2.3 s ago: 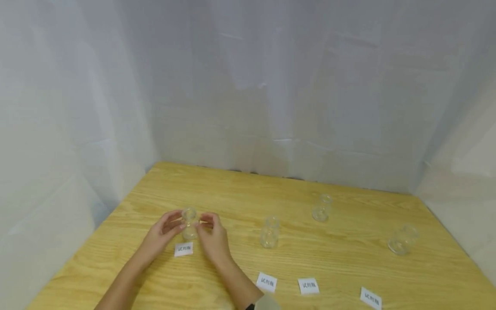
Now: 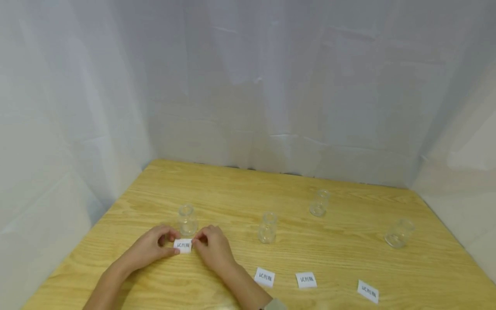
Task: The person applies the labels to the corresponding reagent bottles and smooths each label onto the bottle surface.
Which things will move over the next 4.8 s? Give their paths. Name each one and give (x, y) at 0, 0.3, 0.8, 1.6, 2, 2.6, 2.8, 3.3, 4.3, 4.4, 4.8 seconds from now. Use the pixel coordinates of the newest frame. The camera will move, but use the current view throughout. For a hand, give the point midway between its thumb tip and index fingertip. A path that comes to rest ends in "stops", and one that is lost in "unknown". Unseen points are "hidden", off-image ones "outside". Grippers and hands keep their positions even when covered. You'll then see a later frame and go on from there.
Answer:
white printed label: (183, 245) (183, 246) (189, 246) (187, 242) (189, 237) stops
left hand: (177, 240) (178, 241) (183, 239) (177, 232) (182, 233) (183, 232) (184, 232) (185, 232) (176, 232) (175, 232) (170, 231)
right hand: (189, 239) (191, 234) (188, 238) (190, 231) (186, 236) (185, 235) (184, 235) (186, 233) (192, 229) stops

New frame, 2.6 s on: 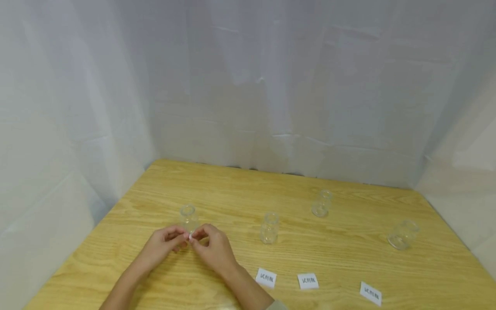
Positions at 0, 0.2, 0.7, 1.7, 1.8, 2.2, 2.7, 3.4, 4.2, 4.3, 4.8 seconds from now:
blank label backing paper: hidden hidden hidden (186, 240) (185, 240) (181, 240) (176, 238) (167, 249) (165, 249) (165, 249) hidden
left hand: (185, 232) (186, 232) (187, 233) (178, 232) (177, 232) (172, 231) (165, 232) (158, 240) (159, 237) (159, 237) (182, 229)
right hand: (186, 235) (186, 235) (188, 233) (194, 229) stops

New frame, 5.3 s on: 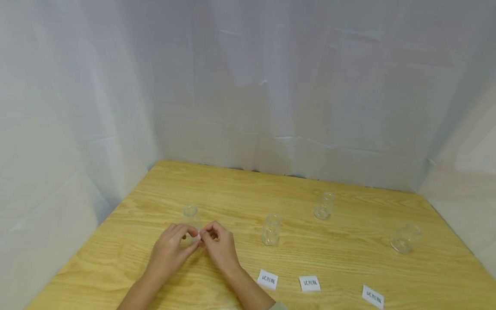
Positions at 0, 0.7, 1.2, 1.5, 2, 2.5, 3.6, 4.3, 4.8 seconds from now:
left hand: (195, 238) (194, 238) (185, 229) (183, 227) stops
right hand: (196, 230) (195, 231) (205, 224) (198, 229) (195, 230) stops

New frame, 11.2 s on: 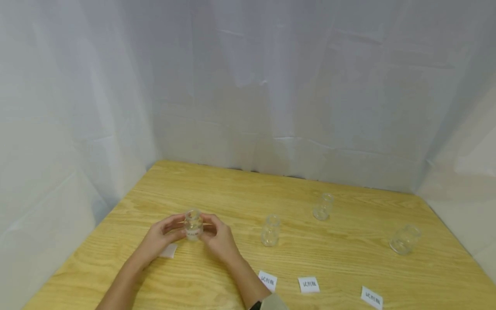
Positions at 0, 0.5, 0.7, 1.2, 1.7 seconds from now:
left hand: (183, 221) (183, 222) (183, 221) (182, 220) (176, 210)
right hand: (194, 222) (194, 223) (195, 223) (197, 222) (207, 214)

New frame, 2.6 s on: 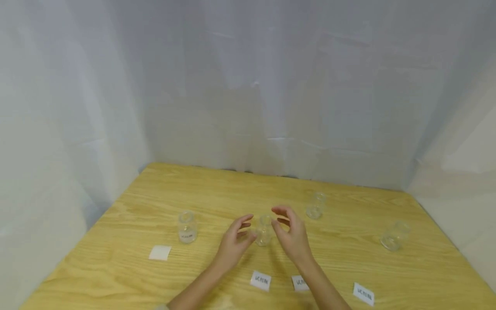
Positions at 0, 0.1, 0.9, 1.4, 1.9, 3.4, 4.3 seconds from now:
clear glass reagent bottle: (264, 231) (264, 231) (261, 231) (253, 232) (245, 231) stops
left hand: (248, 222) (252, 222) (251, 224) (243, 225) (235, 225) (250, 265) (254, 272)
right hand: (265, 213) (265, 216) (258, 224) (250, 223) (243, 223) (257, 266) (259, 272)

